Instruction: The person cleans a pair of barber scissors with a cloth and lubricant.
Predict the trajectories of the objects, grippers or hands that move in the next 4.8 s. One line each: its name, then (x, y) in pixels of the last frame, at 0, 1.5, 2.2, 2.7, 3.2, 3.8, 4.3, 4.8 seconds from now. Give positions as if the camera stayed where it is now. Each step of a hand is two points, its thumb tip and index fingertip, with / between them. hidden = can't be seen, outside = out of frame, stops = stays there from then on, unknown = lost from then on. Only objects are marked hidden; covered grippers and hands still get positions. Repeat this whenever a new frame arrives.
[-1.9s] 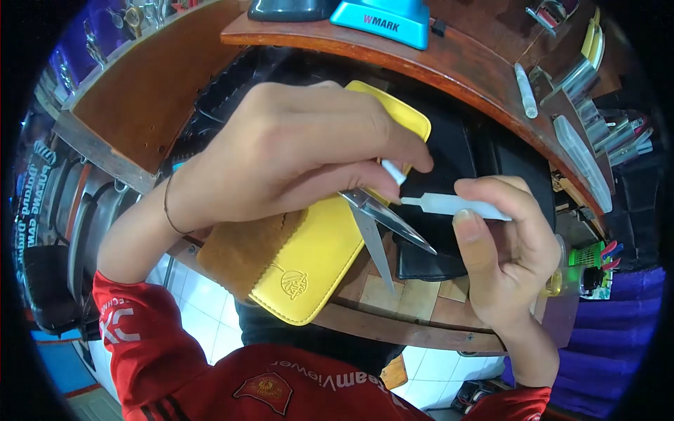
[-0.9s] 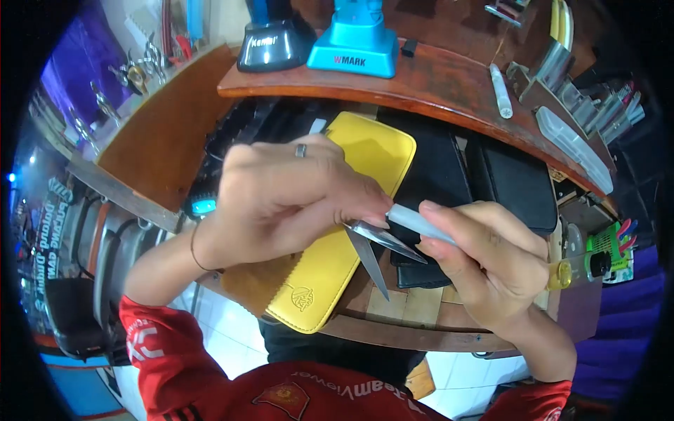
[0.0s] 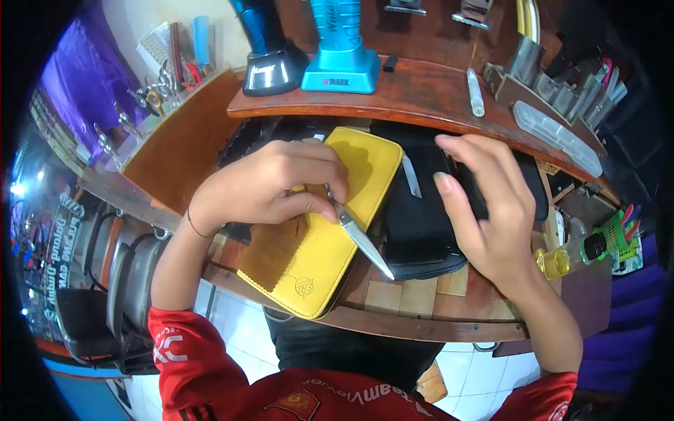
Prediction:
brown cleaning cloth: (272, 253) outside hidden hidden hidden hidden hidden hidden
left hand: (337, 216)/(337, 201) (318, 166)/(328, 140) unknown

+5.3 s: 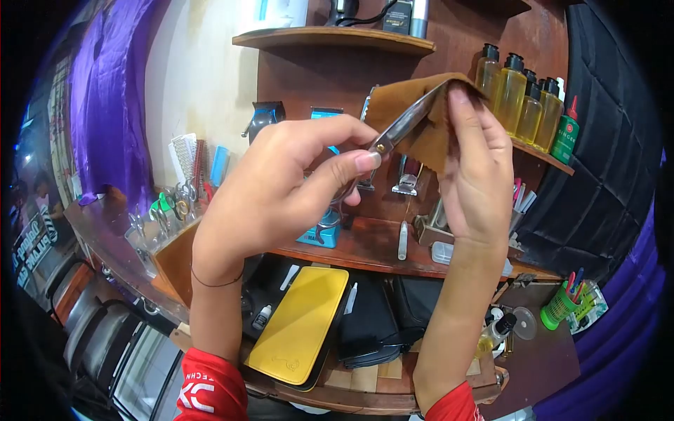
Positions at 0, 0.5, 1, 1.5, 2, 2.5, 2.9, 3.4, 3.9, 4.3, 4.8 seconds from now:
silver barber scissors: (380, 147) (374, 139) (379, 140) (377, 144) (378, 149) (375, 142) (379, 130) (400, 97) (405, 95) (373, 121) (372, 113)
brown cleaning cloth: (423, 116) (418, 110) (421, 115) (421, 117) (420, 127) (434, 119) (429, 113) (430, 106) (445, 99) (432, 99) (421, 100)
left hand: (370, 159)/(373, 159) (366, 150)/(372, 154) (373, 150)/(372, 157) (375, 159)/(359, 167) (378, 164)/(363, 168) (373, 156)/(357, 167) (374, 170)/(365, 165) (356, 165)/(369, 146) (378, 172)/(381, 146) (355, 161)/(345, 150) (359, 158)/(348, 148)
right hand: (447, 94)/(428, 88) (414, 117)/(403, 99) (413, 116)/(405, 102) (408, 123)/(401, 107) (413, 127)/(403, 119) (452, 116)/(437, 98) (427, 119)/(418, 93) (436, 107)/(431, 87) (453, 107)/(447, 81) (435, 108)/(426, 81) (410, 115)/(402, 97)

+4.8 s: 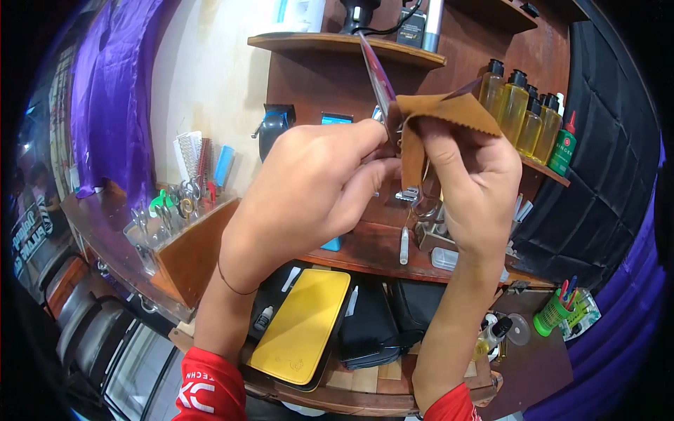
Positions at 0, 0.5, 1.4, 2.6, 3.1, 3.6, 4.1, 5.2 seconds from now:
silver barber scissors: (392, 124) (395, 123) (402, 125) (382, 144) (381, 137) (404, 161) (391, 145) (400, 136)
brown cleaning cloth: (437, 116) (429, 119) (438, 126) (423, 136) (421, 126) (458, 117) (451, 135) (435, 118)
left hand: (378, 166)/(368, 156) (377, 154)/(370, 153) (393, 144)/(382, 167) (368, 172)/(354, 178) (363, 169)/(351, 176) (389, 180)/(379, 191) (379, 170)/(378, 194) (383, 171)/(373, 176)
right hand: (427, 129)/(418, 111) (421, 131)/(412, 112) (433, 136)/(417, 115) (416, 151)/(410, 131) (412, 140)/(405, 123) (475, 113)/(458, 100) (485, 132)/(468, 111) (426, 138)/(422, 110)

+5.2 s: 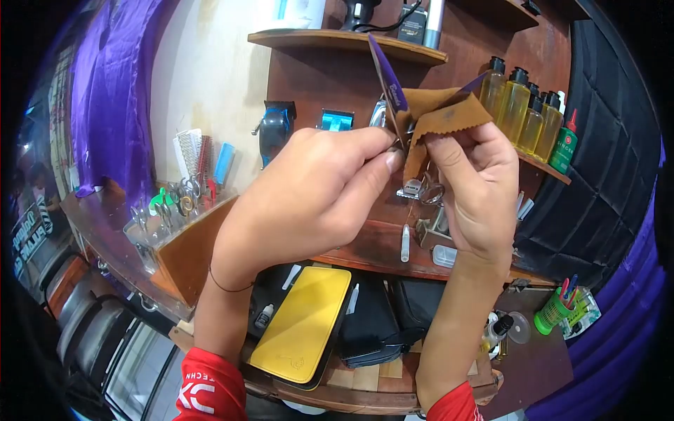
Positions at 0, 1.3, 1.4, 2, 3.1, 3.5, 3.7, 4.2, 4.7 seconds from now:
silver barber scissors: (402, 132) (415, 142) (410, 138) (409, 148) (402, 130) (401, 112) (407, 139) (406, 143) (410, 150)
brown cleaning cloth: (437, 114) (451, 113) (451, 118) (451, 129) (449, 113) (446, 122) (451, 112) (454, 116) (461, 118)
left hand: (386, 166)/(375, 172) (395, 168)/(383, 177) (389, 171)/(378, 180) (385, 183)/(374, 187) (404, 160)/(398, 172) (408, 162)/(387, 181) (410, 163)/(383, 183) (404, 166)/(393, 179) (412, 167)/(388, 188)
right hand: (428, 134)/(424, 107) (439, 125)/(434, 103) (444, 135)/(437, 107) (446, 146)/(435, 116) (434, 126)/(426, 100) (441, 127)/(437, 91) (444, 135)/(440, 99) (449, 127)/(443, 100) (469, 116)/(464, 93)

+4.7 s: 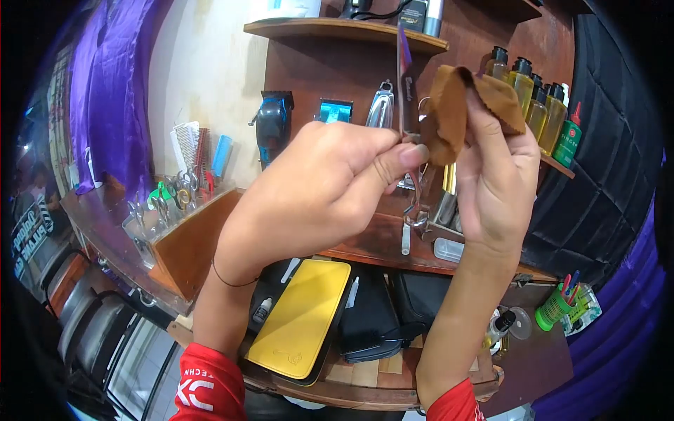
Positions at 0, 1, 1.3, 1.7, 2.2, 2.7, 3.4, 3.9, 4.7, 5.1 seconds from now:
silver barber scissors: (410, 137) (391, 99) (409, 131) (418, 146) (397, 109) (390, 96) (372, 108) (380, 101) (398, 144) (380, 110)
brown cleaning cloth: (463, 103) (435, 103) (460, 97) (506, 108) (442, 114) (440, 101) (474, 108) (432, 106) (467, 100) (484, 119)
left hand: (412, 154)/(386, 177) (395, 139)/(384, 166) (412, 150)/(394, 170) (421, 158)/(385, 194) (407, 125)/(388, 174) (386, 140)/(383, 156) (373, 111)/(351, 172) (382, 132)/(369, 157) (400, 159)/(369, 180) (381, 117)/(357, 176)
right hand: (471, 101)/(466, 78) (420, 116)/(419, 87) (454, 104)/(453, 77) (520, 99)/(515, 81) (435, 127)/(424, 93) (431, 105)/(430, 81) (475, 105)/(467, 84) (410, 116)/(414, 92) (464, 93)/(468, 84) (492, 107)/(484, 87)

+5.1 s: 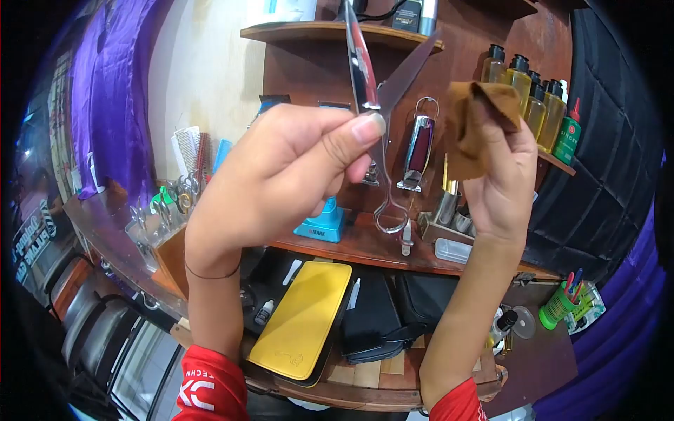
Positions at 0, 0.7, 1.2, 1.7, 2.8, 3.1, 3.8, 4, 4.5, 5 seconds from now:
silver barber scissors: (373, 113) (404, 144) (377, 105) (370, 91) (393, 129) (404, 121) (394, 125) (389, 119) (394, 126) (383, 118)
brown cleaning cloth: (479, 118) (454, 107) (427, 109) (394, 111) (438, 108) (447, 107) (449, 104) (434, 110) (457, 107) (450, 104)
left hand: (373, 119)/(352, 178) (407, 157)/(378, 192) (380, 135)/(367, 166) (351, 161)/(354, 137) (386, 150)/(386, 131) (399, 157)/(397, 152) (398, 142)/(368, 156) (390, 134)/(371, 146) (395, 143)/(362, 161) (382, 134)/(364, 152)
right hand: (487, 106)/(478, 85) (447, 113)/(442, 85) (428, 108)/(428, 90) (369, 120)/(388, 115) (421, 99)/(415, 96) (433, 95)/(424, 91) (450, 95)/(446, 77) (412, 111)/(407, 92) (456, 87)/(450, 79) (442, 110)/(439, 81)

